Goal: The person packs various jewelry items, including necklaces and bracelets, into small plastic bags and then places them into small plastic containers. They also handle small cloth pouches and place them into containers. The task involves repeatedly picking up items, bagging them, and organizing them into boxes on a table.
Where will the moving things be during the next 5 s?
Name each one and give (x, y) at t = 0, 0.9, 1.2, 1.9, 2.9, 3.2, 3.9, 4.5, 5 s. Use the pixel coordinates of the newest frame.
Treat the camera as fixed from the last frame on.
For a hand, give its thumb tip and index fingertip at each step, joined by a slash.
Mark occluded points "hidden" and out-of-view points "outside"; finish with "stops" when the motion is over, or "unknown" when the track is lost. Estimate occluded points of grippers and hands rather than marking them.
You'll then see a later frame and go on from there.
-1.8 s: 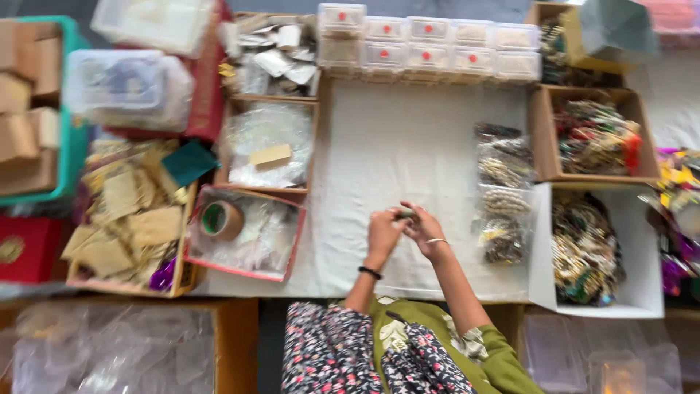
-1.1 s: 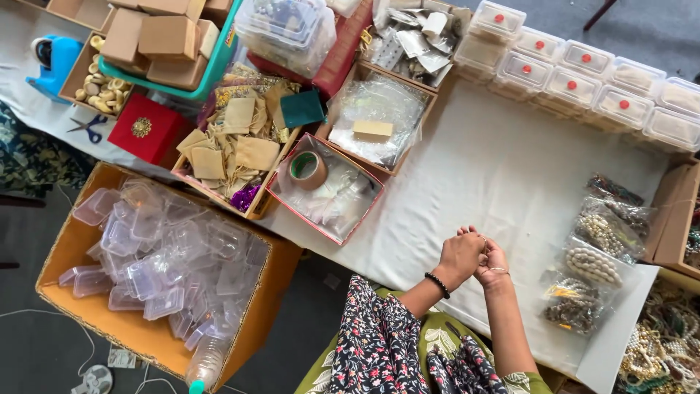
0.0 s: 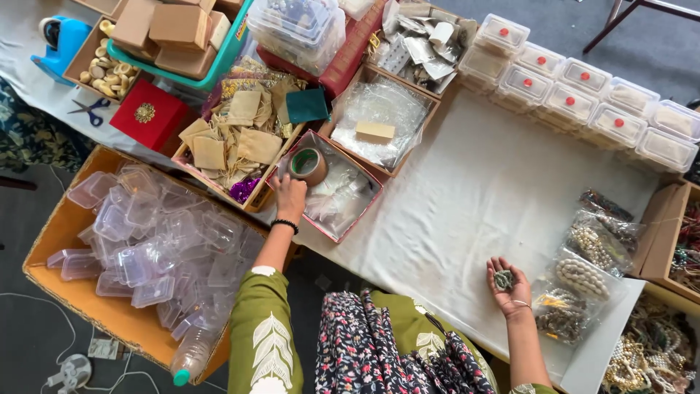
green beaded necklace: (503, 280) (470, 232) hidden hidden hidden hidden (444, 234) hidden hidden
clear plastic bag: hidden (433, 206) (451, 205) (320, 189) hidden hidden hidden hidden hidden
small clear zip bag: hidden hidden hidden hidden hidden hidden (400, 212) (461, 242) (464, 249)
brown tape roll: (307, 166) (307, 166) (307, 166) (307, 166) (311, 165) (309, 154) (348, 199) stops
left hand: (296, 188)/(299, 190) (438, 230)/(435, 227) (450, 231)/(447, 230) (328, 202)/(324, 190) (313, 181)/(309, 165) (305, 167)/(303, 158) (407, 204)/(410, 206) (462, 231)/(455, 222) (466, 250)/(462, 243)
right hand: (511, 264)/(500, 256) (450, 226)/(449, 229) (461, 234)/(461, 236) (424, 220)/(426, 216) (368, 196)/(370, 199) (365, 195)/(368, 199) (426, 233)/(424, 218) (468, 245)/(469, 247) (469, 246)/(467, 248)

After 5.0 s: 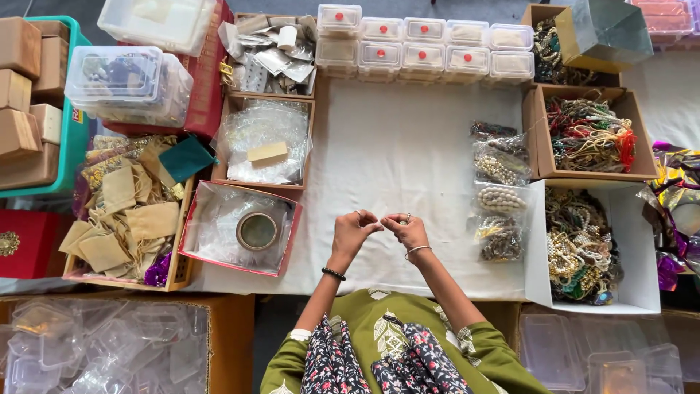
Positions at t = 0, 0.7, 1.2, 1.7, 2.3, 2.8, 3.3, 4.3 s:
green beaded necklace: hidden hidden hidden (407, 204) (390, 214) (394, 221) (401, 219) (393, 221)
small clear zip bag: (380, 224) (385, 216) (387, 218) (392, 213) (390, 213) (393, 218) (401, 216) (393, 218)
left hand: (379, 225)/(374, 220) (380, 221)/(376, 218) (386, 241)/(389, 208) (400, 226)/(391, 203) (405, 223)/(393, 203) (403, 223)/(388, 206) (391, 202)/(401, 202) (374, 203)/(390, 201)
right hand: (383, 219)/(384, 221) (385, 216)/(388, 218) (385, 220)/(392, 224) (416, 190)/(408, 179) (410, 194)/(400, 185) (403, 216)/(404, 208) (413, 202)/(409, 203) (418, 221)/(401, 212)

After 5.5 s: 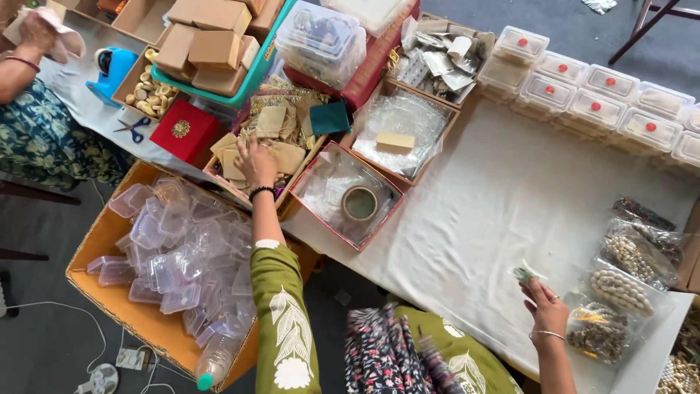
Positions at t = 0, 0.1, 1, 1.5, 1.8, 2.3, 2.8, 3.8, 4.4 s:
green beaded necklace: (524, 275) (527, 277) (524, 287) (523, 294) (520, 291) (489, 261) hidden hidden hidden
small clear zip bag: (526, 273) (529, 275) (525, 286) (524, 293) (520, 290) (490, 260) hidden hidden hidden
beige cloth pouch: hidden hidden (476, 219) (465, 222) (465, 232) (470, 232) (473, 231) (621, 280) (506, 244)
left hand: (269, 150)/(261, 138) (272, 150)/(271, 138) (479, 250)/(485, 238) (469, 235)/(469, 231) (470, 249)/(470, 244) (475, 244)/(473, 241) (489, 247)/(490, 244) (454, 239)/(463, 240) (475, 245)/(493, 238)
right hand: (534, 282)/(531, 280) (538, 285)/(534, 283) (535, 299)/(532, 298) (533, 299)/(524, 299) (531, 298)/(523, 296) (500, 267)/(492, 268) (489, 249)/(484, 252) (545, 247)/(531, 235) (510, 265)/(516, 251)

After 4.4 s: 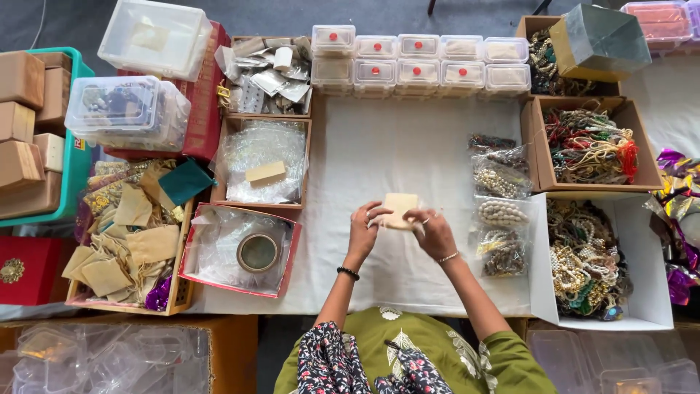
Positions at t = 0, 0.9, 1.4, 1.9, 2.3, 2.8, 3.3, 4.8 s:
beige cloth pouch: (400, 210) (395, 206) (397, 201) (399, 206) (401, 226) (395, 230) (410, 221) (410, 239)
left hand: (378, 224)/(388, 211) (373, 213)/(374, 210) (387, 214)/(388, 214) (379, 229)/(390, 220) (393, 231)/(390, 227) (387, 229)/(385, 233) (282, 300)/(294, 293) (194, 331)/(196, 317)
right hand: (412, 226)/(409, 213) (399, 207)/(404, 206) (400, 217)/(397, 198) (402, 226)/(397, 216) (414, 225)/(418, 212) (396, 242)/(395, 233) (415, 218)/(418, 213) (420, 236)/(421, 226)

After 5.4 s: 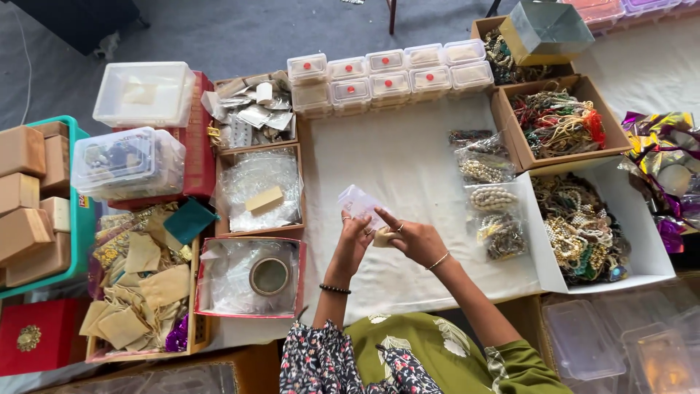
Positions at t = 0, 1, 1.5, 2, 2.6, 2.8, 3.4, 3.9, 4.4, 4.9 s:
beige cloth pouch: (385, 236) (401, 262) (413, 270) (403, 229) (381, 221) (374, 229) (383, 238) (381, 228) (382, 232) (401, 207)
small clear plastic container: (360, 206) (373, 218) (390, 226) (388, 206) (391, 210) (382, 218) (389, 230) (382, 226) (383, 229) (401, 204)
left hand: (364, 215)/(354, 199) (370, 223)/(364, 207) (374, 235)/(381, 209) (382, 229)/(374, 205) (385, 221)/(381, 208) (376, 228)/(374, 217) (376, 230)/(376, 224) (361, 223)/(359, 208) (365, 228)/(356, 211) (396, 288)/(379, 238)
right hand: (391, 243)/(378, 208) (408, 263)/(398, 245) (415, 268)/(400, 212) (414, 232)/(415, 191) (393, 221)/(390, 213) (395, 240)/(385, 228) (391, 234)/(400, 207) (385, 254)/(389, 226) (390, 250)/(389, 226) (408, 229)/(405, 196)

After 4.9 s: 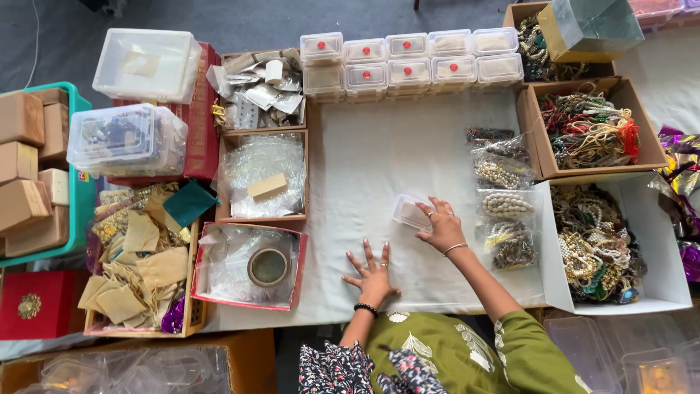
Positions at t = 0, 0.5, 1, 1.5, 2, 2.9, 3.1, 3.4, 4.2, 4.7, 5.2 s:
beige cloth pouch: (413, 213) (382, 65) hidden hidden hidden hidden hidden hidden hidden hidden hidden
small clear plastic container: (413, 212) (382, 63) (377, 48) (365, 54) stops
gold chain: hidden hidden hidden hidden hidden hidden hidden hidden (479, 217) (410, 227) hidden
left hand: (400, 295)/(387, 243) (406, 300)/(389, 240) (399, 305)/(388, 254) (408, 299)/(386, 239) (405, 301)/(383, 239) (402, 304)/(382, 247) (402, 306)/(380, 249) (403, 307)/(380, 251) (479, 224)/(479, 217) (394, 212)/(404, 209) (390, 208)/(405, 190)
right hand: (418, 237)/(418, 203) (393, 77)/(381, 51) (390, 74)/(375, 52) (408, 261)/(401, 239) (574, 232)/(588, 217) (623, 235)/(623, 232) (595, 208)/(597, 205) (570, 209)/(573, 206) (509, 206)/(497, 207) (416, 249)/(399, 224) (386, 209)/(392, 185)

